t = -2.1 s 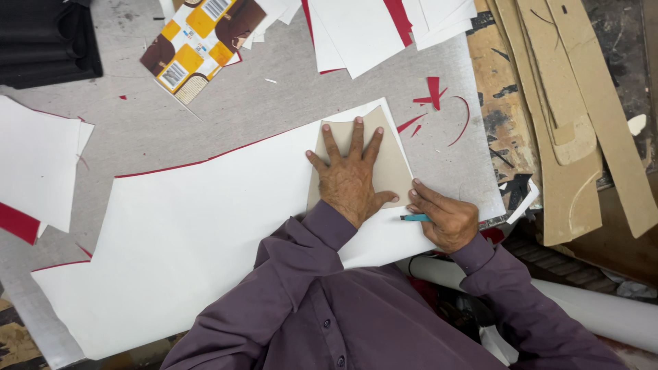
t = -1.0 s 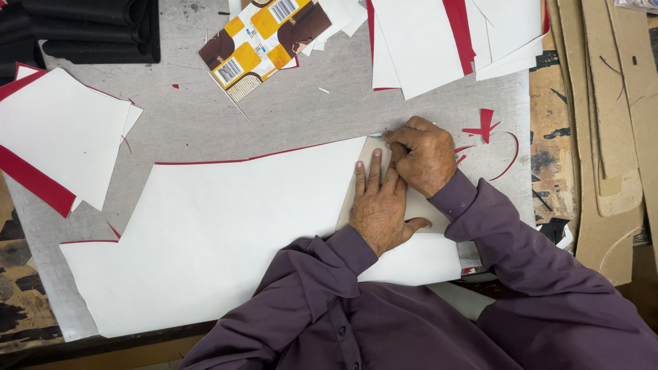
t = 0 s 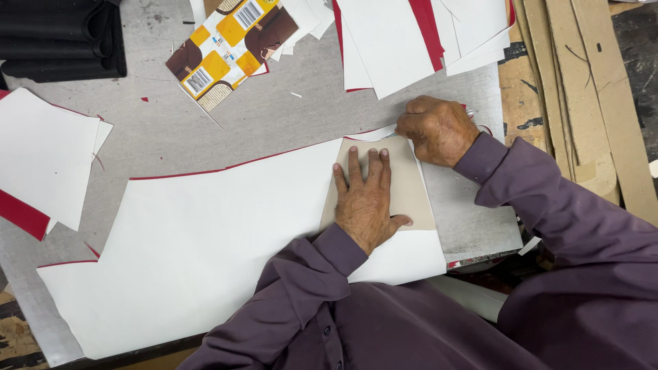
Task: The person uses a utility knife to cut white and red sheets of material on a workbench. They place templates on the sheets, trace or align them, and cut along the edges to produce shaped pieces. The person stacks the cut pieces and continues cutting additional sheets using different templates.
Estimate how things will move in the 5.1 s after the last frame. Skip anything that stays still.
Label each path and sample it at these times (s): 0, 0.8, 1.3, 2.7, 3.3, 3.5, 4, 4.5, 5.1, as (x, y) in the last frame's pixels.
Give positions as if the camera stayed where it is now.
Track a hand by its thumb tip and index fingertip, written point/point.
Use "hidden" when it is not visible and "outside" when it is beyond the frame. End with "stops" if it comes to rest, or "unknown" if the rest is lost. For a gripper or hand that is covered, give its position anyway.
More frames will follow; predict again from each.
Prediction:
teal utility knife: hidden (415, 146) (434, 213) (369, 237) (432, 234) (459, 235) (348, 186) (349, 160) (324, 259)
cardboard template, tan with a purple printed side: (380, 187) (382, 185) (380, 187) (388, 184) (379, 194) (383, 193) (389, 189) (393, 194) (393, 197)
left hand: (412, 223)/(382, 153) (402, 226)/(395, 139) (402, 228)/(393, 138) (333, 194)/(396, 144) (330, 203)/(399, 159) (331, 198)/(396, 159) (366, 146)/(403, 148) (367, 147)/(407, 150) (391, 148)/(395, 138)
right hand: (413, 133)/(402, 129) (411, 153)/(414, 132) (429, 209)/(429, 194) (346, 238)/(330, 233) (443, 242)/(424, 228) (476, 246)/(459, 230) (344, 194)/(354, 173) (342, 163)/(350, 145) (320, 259)/(328, 239)

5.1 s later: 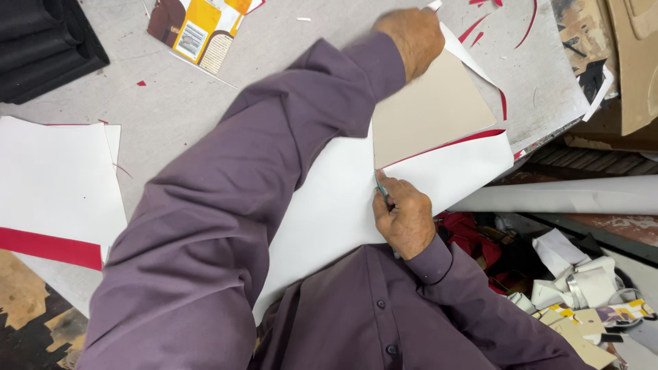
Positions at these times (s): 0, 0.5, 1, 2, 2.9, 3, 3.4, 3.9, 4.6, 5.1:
teal utility knife: (383, 191) (385, 181) (466, 68) (478, 53) (388, 138) (418, 160) (293, 204) (416, 152) (367, 192) (374, 194)
cardboard template, tan with a purple printed side: (427, 108) (431, 95) (348, 151) (316, 162) (308, 165) (308, 165) (308, 165) (308, 165) (310, 151) (314, 148)
white and red flared cut piece: hidden (465, 124) (465, 124) (416, 87) (339, 167) (354, 185) (232, 245) hidden hidden hidden
stack of white and red cut pieces: (53, 190) (53, 190) (53, 190) (53, 190) (74, 153) (142, 151) (271, 214) (48, 196) stops
left hand: (411, 53)/(412, 41) (408, 79)/(414, 23) (342, 183)/(360, 165) (319, 202)/(278, 175) (54, 209)/(13, 201) (134, 229)/(116, 201) (252, 268)/(213, 225) (221, 223)/(153, 196) (317, 218)/(279, 154) (319, 216)/(283, 152)
right hand: (378, 192)/(380, 170) (390, 191)/(384, 168) (438, 96)/(461, 58) (414, 91)/(415, 67) (373, 153)/(358, 147) (386, 165)/(367, 163) (271, 200)/(242, 204) (372, 160)/(381, 126) (362, 190)/(357, 169) (374, 194)/(370, 178)

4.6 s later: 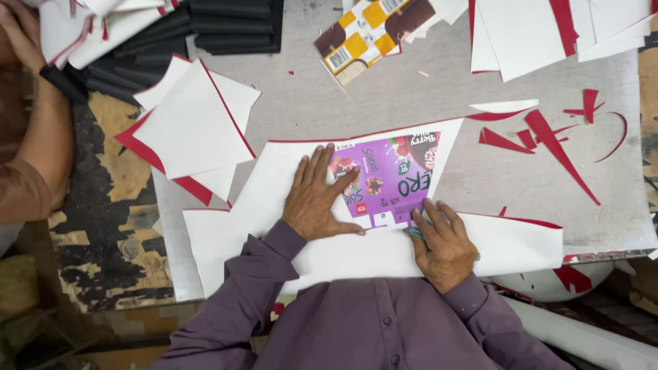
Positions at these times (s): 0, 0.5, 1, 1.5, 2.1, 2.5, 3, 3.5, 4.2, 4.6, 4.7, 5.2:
teal utility knife: (415, 233) (420, 238) (422, 237) (419, 232) (421, 232) (422, 235) (423, 234) (398, 146) (419, 130) (484, 126) (496, 130) (459, 148)
left hand: (362, 234)/(358, 169) (364, 235)/(361, 170) (367, 235)/(361, 171) (367, 233)/(362, 166) (367, 230)/(360, 165) (367, 232)/(360, 167) (370, 216)/(373, 170) (383, 205)/(395, 169) (396, 219)/(393, 173) (393, 220)/(393, 175) (392, 209)/(391, 173) (392, 205)/(425, 150)
right hand: (411, 230)/(416, 209) (420, 239)/(423, 222) (424, 235)/(425, 223) (424, 231)/(421, 215) (423, 231)/(423, 217) (424, 233)/(425, 223) (424, 233)/(423, 222) (411, 144)/(396, 134) (390, 139)/(381, 135) (495, 130)/(483, 127) (509, 134)/(502, 129) (450, 146)/(459, 129)

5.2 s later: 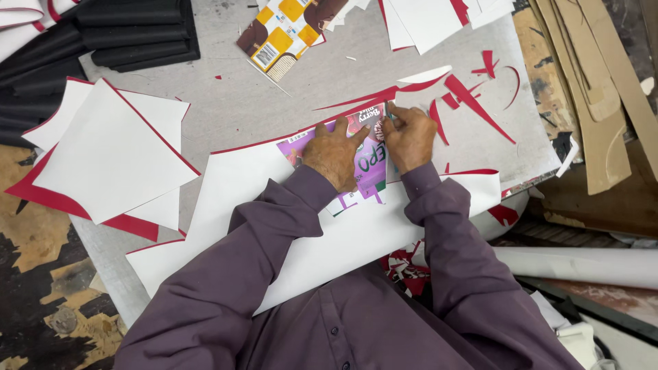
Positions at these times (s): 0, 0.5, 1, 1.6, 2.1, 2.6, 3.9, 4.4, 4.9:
teal utility knife: (395, 120) (394, 206) (396, 226) (304, 162) (320, 196) (349, 239) (337, 211) (358, 233) (372, 202)
cardboard template, tan with a purple printed side: (342, 156) (344, 156) (349, 164) (356, 154) (354, 156) (354, 161) (352, 156) stops
left hand: (350, 187)/(366, 128) (353, 191)/(365, 127) (321, 159)/(359, 129) (320, 140)/(361, 132) (308, 149)/(362, 136) (334, 147)/(347, 149) (320, 161)/(354, 139) (322, 179)/(351, 141) (320, 204)/(347, 142)
right hand: (387, 120)/(391, 103) (387, 205)/(391, 190) (394, 225)/(394, 209) (295, 164)/(297, 154) (315, 200)/(311, 183) (343, 237)/(337, 219) (330, 210)/(322, 196) (355, 231)/(341, 219) (365, 214)/(340, 213)

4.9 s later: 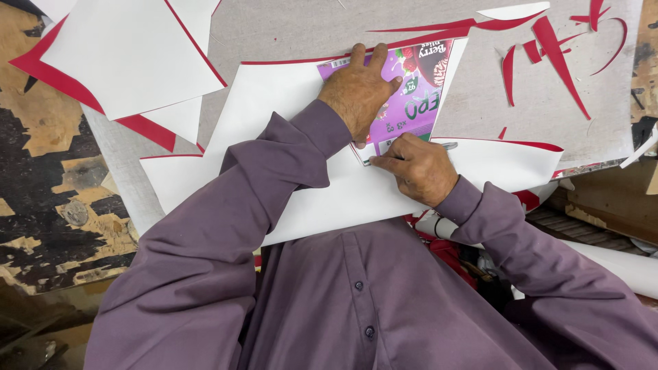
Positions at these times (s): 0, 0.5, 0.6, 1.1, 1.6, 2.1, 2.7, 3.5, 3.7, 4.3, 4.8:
teal utility knife: (409, 154) (440, 165) (444, 169) (443, 179) (443, 163) (444, 42) (461, 69) (488, 112) (488, 122) (443, 121) (456, 98)
cardboard template, tan with a purple printed side: (391, 100) (390, 100) (390, 98) (391, 98) (393, 98) (286, 164) (291, 153) (277, 162) stops
white and red flared cut piece: hidden hidden hidden hidden (351, 180) (351, 180) outside (227, 193) (263, 135) (164, 234) (284, 158)
stack of white and red cut pieces: (129, 57) (129, 57) (129, 57) (129, 57) (129, 57) (129, 57) (129, 57) (135, 38) (136, 37) (148, 37) (148, 38)
left hand: (349, 146)/(396, 80) (354, 144)/(397, 82) (354, 143)/(397, 83) (353, 145)/(399, 82) (357, 87)/(393, 49) (326, 201)/(315, 163) (357, 169)/(343, 132) (142, 63)/(68, 2) (131, 52)/outside (151, 17)/outside (146, 14)/outside
right hand: (398, 166)/(372, 160) (421, 163)/(407, 153) (426, 165)/(415, 154) (445, 178)/(436, 165) (443, 163)/(439, 154) (416, 84)/(436, 30) (513, 8)/outside (468, 120)/(436, 104) (471, 124)/(435, 111) (424, 131)/(395, 133) (421, 110)/(428, 59)

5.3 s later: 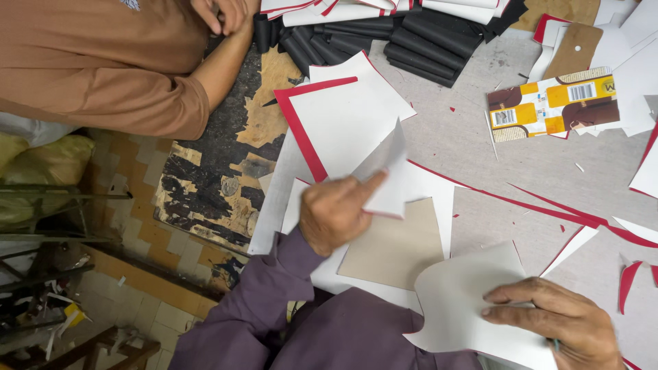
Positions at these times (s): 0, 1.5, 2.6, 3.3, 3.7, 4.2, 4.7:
teal utility knife: (556, 342) (490, 312) (470, 308) (477, 265) stops
cardboard template, tan with a purple printed side: (396, 247) hidden (405, 237) (412, 224) stops
white and red flared cut piece: (475, 303) (410, 262) hidden hidden hidden hidden hidden
stack of white and red cut pieces: (375, 175) (413, 191) (375, 89) stops
left hand: (375, 194)/(384, 172) (407, 234)/(414, 225) (366, 264)/(376, 222) (380, 240)/(394, 189) (379, 246)/(395, 189) (371, 256)/(394, 187) (374, 253)/(396, 187)
right hand: (501, 318)/(489, 304) (473, 291)/(464, 259) (424, 295)/(437, 264) (438, 244)/(445, 223) (441, 243)/(445, 222) stops

